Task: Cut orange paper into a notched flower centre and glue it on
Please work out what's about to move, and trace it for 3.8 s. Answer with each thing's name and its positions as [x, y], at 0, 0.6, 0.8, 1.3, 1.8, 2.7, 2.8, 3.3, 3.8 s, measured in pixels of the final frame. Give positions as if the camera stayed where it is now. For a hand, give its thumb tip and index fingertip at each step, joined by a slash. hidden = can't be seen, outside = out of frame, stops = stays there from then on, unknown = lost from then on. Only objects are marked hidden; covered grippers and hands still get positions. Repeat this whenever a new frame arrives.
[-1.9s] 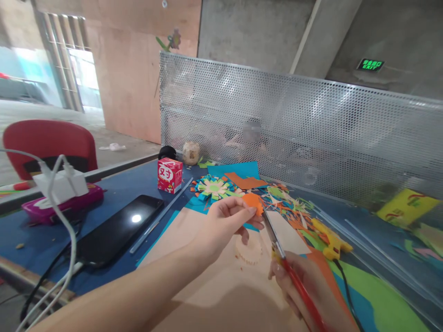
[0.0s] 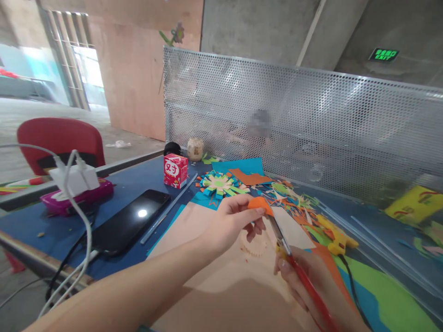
notched orange paper circle: [260, 206] [261, 206] [258, 203] [258, 203] [255, 194] [259, 194] [260, 196] [266, 201] [267, 202]
red and yellow scissors: [287, 253] [286, 252] [287, 250] [286, 250] [286, 250] [286, 252] [287, 252] [293, 258] [296, 260]
left hand: [269, 210]/[266, 219] [268, 206]/[262, 218] [262, 200]/[260, 210] [257, 193]/[257, 202] [253, 192]/[256, 191] [253, 193]/[265, 182] [255, 195]/[266, 183] [259, 199]/[271, 186] [259, 201]/[274, 188]
right hand: [276, 253]/[281, 277] [274, 254]/[280, 276] [274, 253]/[280, 276] [275, 253]/[280, 275] [276, 253]/[279, 273] [276, 259]/[281, 276] [277, 256]/[284, 277] [279, 263]/[279, 275] [280, 264]/[280, 277]

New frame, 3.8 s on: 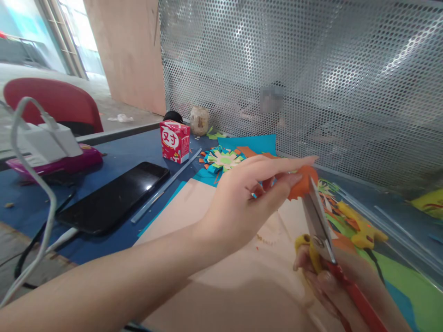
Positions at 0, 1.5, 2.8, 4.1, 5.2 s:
notched orange paper circle: [302, 183] [314, 191] [296, 186] [293, 185] [306, 189]
red and yellow scissors: [328, 260] [327, 253] [321, 251] [321, 253] [317, 246]
left hand: [290, 180]/[316, 161] [300, 185]/[301, 186] [291, 176]/[297, 174] [295, 174]/[296, 170] [304, 183]/[288, 179]
right hand: [307, 265]/[299, 274] [308, 248]/[309, 274] [306, 251]/[297, 268] [305, 251]/[309, 278] [301, 246]/[298, 269]

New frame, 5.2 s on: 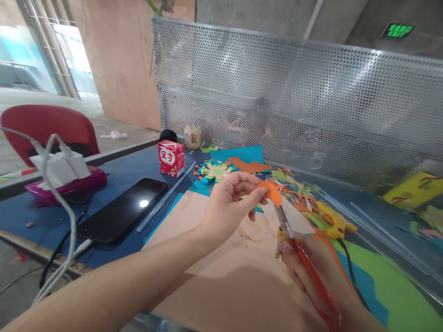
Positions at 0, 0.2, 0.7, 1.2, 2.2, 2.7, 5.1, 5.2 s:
notched orange paper circle: [271, 192] [270, 192] [257, 184] [258, 186] [258, 186] [261, 189] [265, 193] [265, 194]
left hand: [269, 187]/[261, 186] [267, 185]/[261, 185] [254, 178]/[267, 170] [256, 179]/[270, 173] [255, 179]/[269, 175] [262, 183]/[260, 176] [267, 187]/[260, 182] [266, 186]/[260, 182]
right hand: [276, 237]/[278, 257] [275, 237]/[278, 258] [274, 242]/[281, 263] [276, 242]/[283, 265] [274, 242]/[281, 263] [277, 239]/[281, 260] stops

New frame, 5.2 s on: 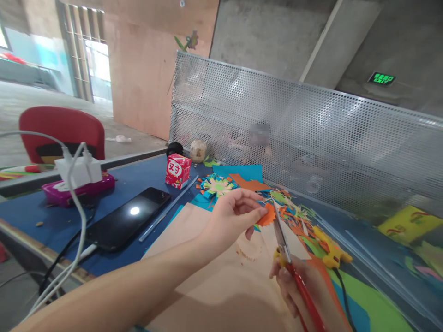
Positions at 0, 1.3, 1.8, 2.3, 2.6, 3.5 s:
left hand: [268, 208]/[263, 203] [266, 200]/[259, 194] [266, 199]/[262, 193] [267, 202]/[265, 192] [266, 202]/[265, 192] [271, 209]/[265, 202]

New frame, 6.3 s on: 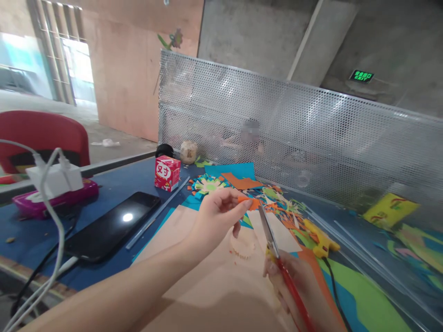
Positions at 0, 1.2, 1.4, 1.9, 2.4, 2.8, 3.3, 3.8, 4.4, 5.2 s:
notched orange paper circle: [250, 203] [254, 219] [254, 220] [254, 219] [252, 220] [253, 220] [254, 221] [243, 205] [228, 200] [230, 199]
red and yellow scissors: [276, 256] [272, 261] [272, 261] [271, 263] [271, 262] [272, 264] [275, 264] [294, 240] [283, 248] [292, 258]
left hand: [253, 201]/[248, 205] [245, 217]/[240, 230] [244, 218]/[240, 231] [244, 219]/[239, 232] [243, 218]/[236, 230] [244, 220]/[235, 229] [246, 220]/[237, 232] [242, 207]/[244, 206] [228, 199]/[233, 194] [230, 201]/[236, 193]
right hand: [263, 257]/[269, 279] [263, 264]/[268, 284] [262, 266]/[266, 282] [262, 268]/[267, 286] [260, 267]/[266, 284] [259, 268]/[263, 282] [257, 266]/[270, 282] [276, 234]/[285, 247] [267, 243]/[260, 237] [265, 205]/[266, 198]

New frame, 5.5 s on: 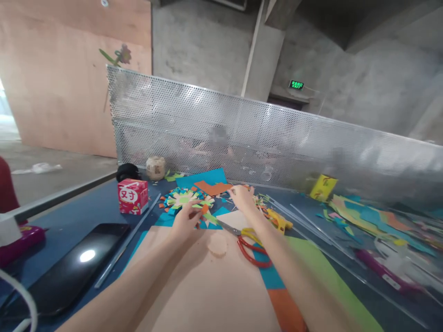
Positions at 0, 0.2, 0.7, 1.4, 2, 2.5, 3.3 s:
notched orange paper circle: [204, 211] [208, 212] [220, 217] [221, 219] [223, 216] [217, 218] [219, 223]
yellow glue gun: [278, 220] [278, 220] [278, 220] [278, 220] [278, 220] [280, 220] [283, 204]
left hand: [205, 210]/[205, 202] [210, 213]/[209, 206] [218, 222]/[220, 204] [218, 217]/[217, 209] [218, 216]/[218, 208] [219, 220]/[214, 213] [219, 224]/[217, 219]
right hand: [222, 195]/[222, 191] [209, 211]/[210, 209] [217, 213]/[222, 219] [224, 220]/[226, 222] [228, 215]/[227, 217] [271, 217]/[288, 225] [279, 204]/[280, 209]

